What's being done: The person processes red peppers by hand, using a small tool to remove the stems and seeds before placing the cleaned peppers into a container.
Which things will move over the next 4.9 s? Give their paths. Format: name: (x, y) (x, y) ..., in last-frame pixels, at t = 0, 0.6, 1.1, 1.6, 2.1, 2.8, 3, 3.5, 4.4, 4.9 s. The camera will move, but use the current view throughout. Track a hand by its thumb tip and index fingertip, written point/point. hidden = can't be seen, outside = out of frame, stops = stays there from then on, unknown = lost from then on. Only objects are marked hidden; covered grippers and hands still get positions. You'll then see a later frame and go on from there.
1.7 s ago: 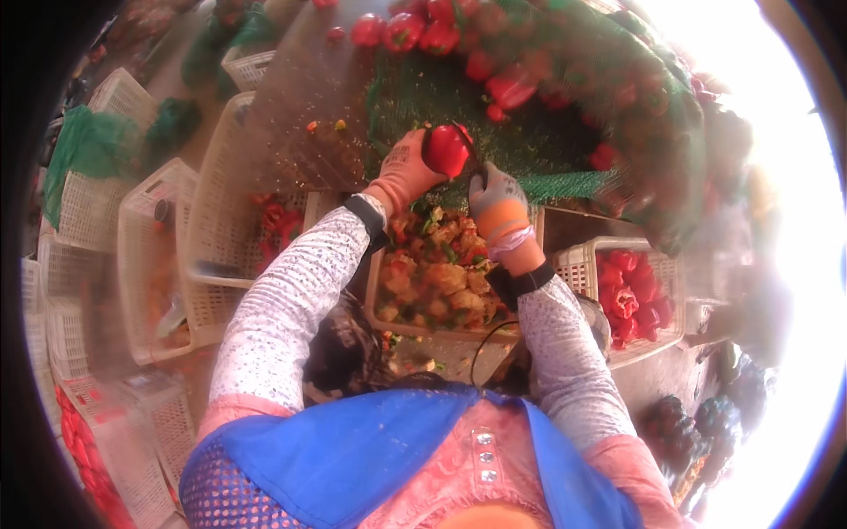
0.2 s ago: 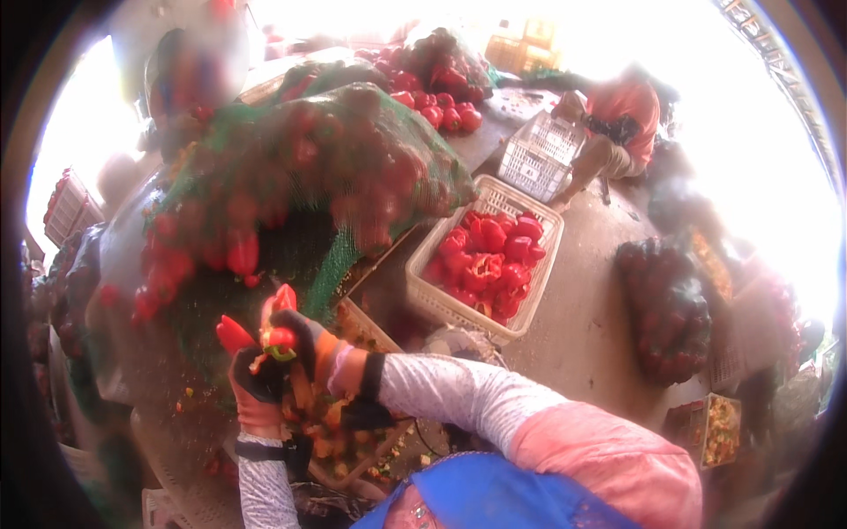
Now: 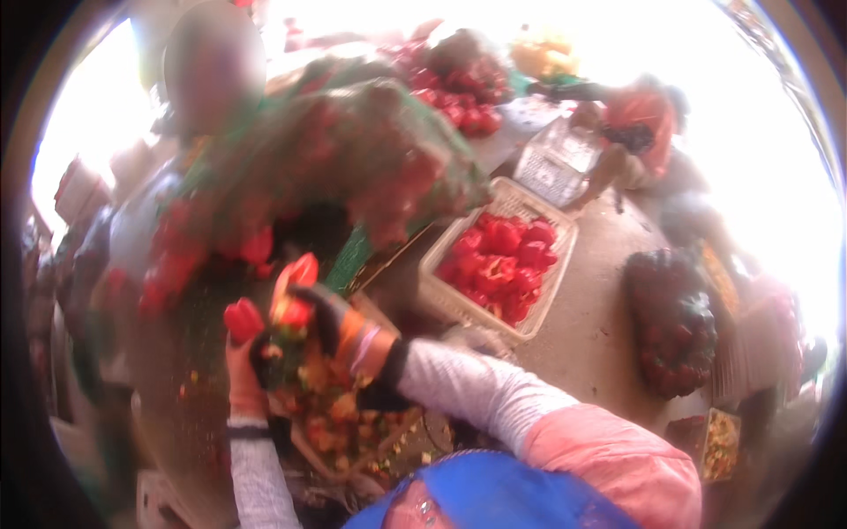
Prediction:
small dark knife: hidden hidden (314, 292) hidden hidden (490, 150) (468, 169) (420, 194) hidden hidden
red bell pepper: (294, 291) (311, 308) (298, 324) (338, 273) (361, 264) hidden hidden hidden hidden hidden
red pepper piece: (242, 320) (250, 299) (250, 299) (250, 299) (257, 299) (441, 229) hidden hidden hidden hidden
large red bell pepper: (255, 245) (255, 245) (255, 245) (255, 245) (255, 245) (255, 245) (255, 245) (252, 237) (291, 310) (300, 308)
left hand: (261, 328)/(253, 317) (323, 349)/(306, 310) (289, 354)/(277, 339) (317, 378)/(301, 354) (251, 308)/(238, 288) (420, 238)/(408, 222) (306, 217)/(299, 219) (262, 243)/(241, 229) (297, 344)/(284, 313) (301, 329)/(285, 304)
right hand: (296, 283)/(284, 288) (311, 308)/(300, 311) (293, 314)/(294, 319) (338, 264)/(334, 272) (360, 257)/(356, 267) (476, 183)/(484, 177) (456, 200)/(461, 187) (421, 219)/(431, 202) (300, 332)/(311, 295) (309, 330)/(322, 292)

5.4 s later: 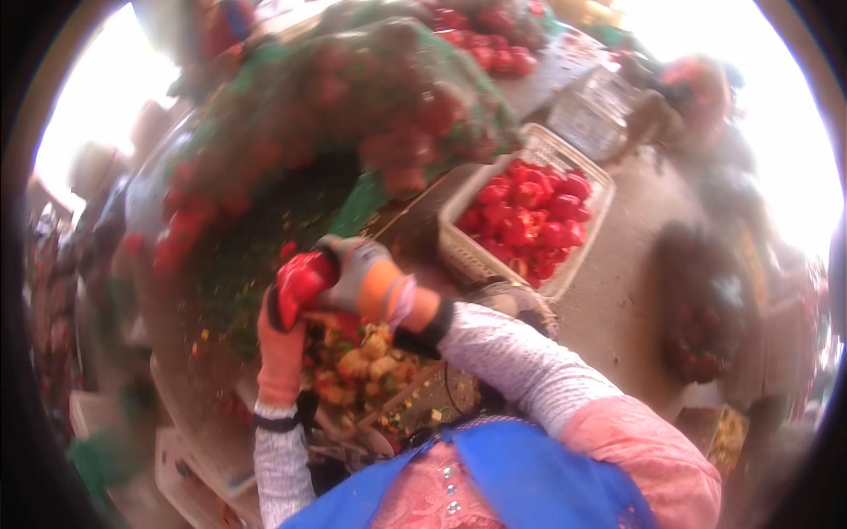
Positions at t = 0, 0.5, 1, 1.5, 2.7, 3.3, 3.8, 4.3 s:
small dark knife: hidden (304, 214) (272, 264) (265, 249) (342, 211) (335, 228) (331, 239) (387, 198)
large red bell pepper: (303, 280) (283, 307) (283, 323) (278, 326) (286, 299) (418, 197) hidden hidden
red pepper scrap with pale core: hidden hidden hidden hidden hidden (286, 314) (334, 299) (350, 266)
left hand: (297, 311)/(290, 281) (276, 301)/(291, 286) (282, 296)/(304, 287) (288, 307)/(306, 286) (306, 302)/(323, 300) (294, 314)/(299, 296) (353, 315)/(330, 290) (287, 309)/(295, 313)
right hand: (310, 303)/(321, 257) (328, 265)/(318, 270) (328, 285)/(285, 271) (338, 280)/(292, 280) (316, 279)/(315, 227) (431, 174)/(455, 134) (334, 292)/(333, 276) (348, 265)/(347, 252)

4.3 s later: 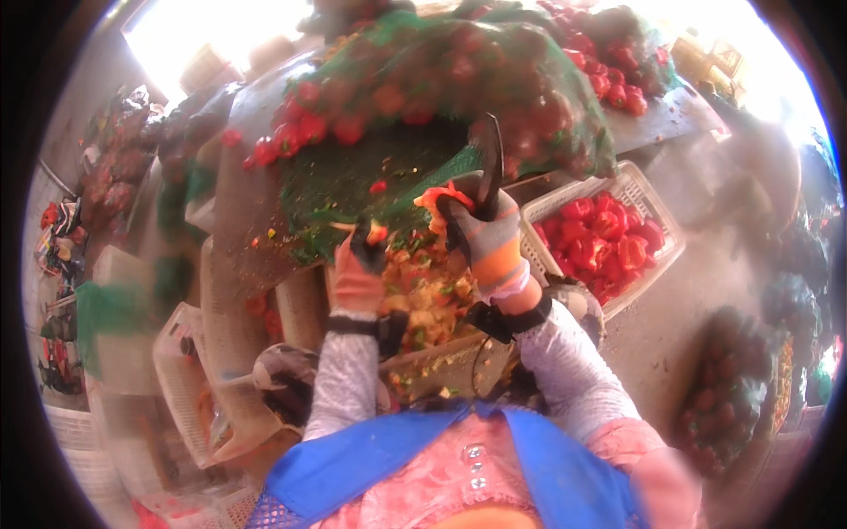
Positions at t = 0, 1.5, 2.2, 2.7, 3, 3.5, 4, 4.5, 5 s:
small dark knife: (491, 161) (383, 203) (365, 196) (367, 168) (406, 169) (395, 173) (404, 169) (413, 164) (513, 125)
small red bell pepper: (348, 128) (357, 206) (334, 202) (359, 199) (389, 186) (386, 191) (388, 200) (381, 206) (483, 159)
small red pepper half: hidden hidden hidden (330, 195) (357, 193) (356, 190) (356, 188) (356, 188) (347, 188)
left hand: (368, 228)/(374, 234) (375, 215)/(354, 201) (351, 211)/(332, 196) (346, 217)/(350, 216) (349, 203)/(336, 179) (368, 221)/(371, 186) (387, 216)/(383, 194) (355, 224)/(354, 212) (399, 192)/(389, 168)
right hand: (441, 200)/(444, 191) (388, 214)/(395, 214) (365, 211)/(380, 202) (370, 194)/(361, 203) (390, 173)/(390, 188) (365, 194)/(378, 172) (403, 183)/(398, 192) (400, 181)/(401, 188) (487, 148)/(499, 149)

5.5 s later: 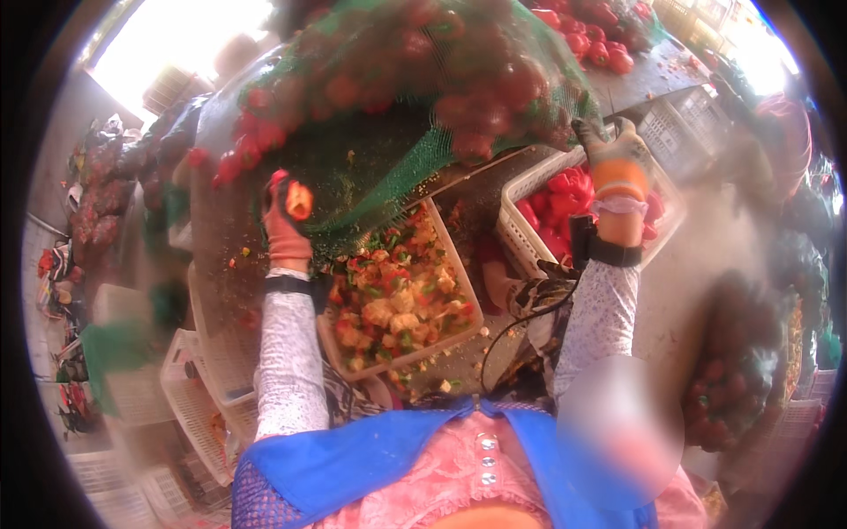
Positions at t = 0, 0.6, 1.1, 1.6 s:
small dark knife: (594, 119) (578, 109) (531, 113) (477, 104)
left hand: (282, 183)/(286, 179) (422, 110)/(414, 96) (425, 109)/(421, 104) (417, 129)/(395, 108)
right hand: (585, 122)/(619, 121) (566, 115)/(583, 108) (518, 119)/(535, 110) (482, 119)/(496, 110)

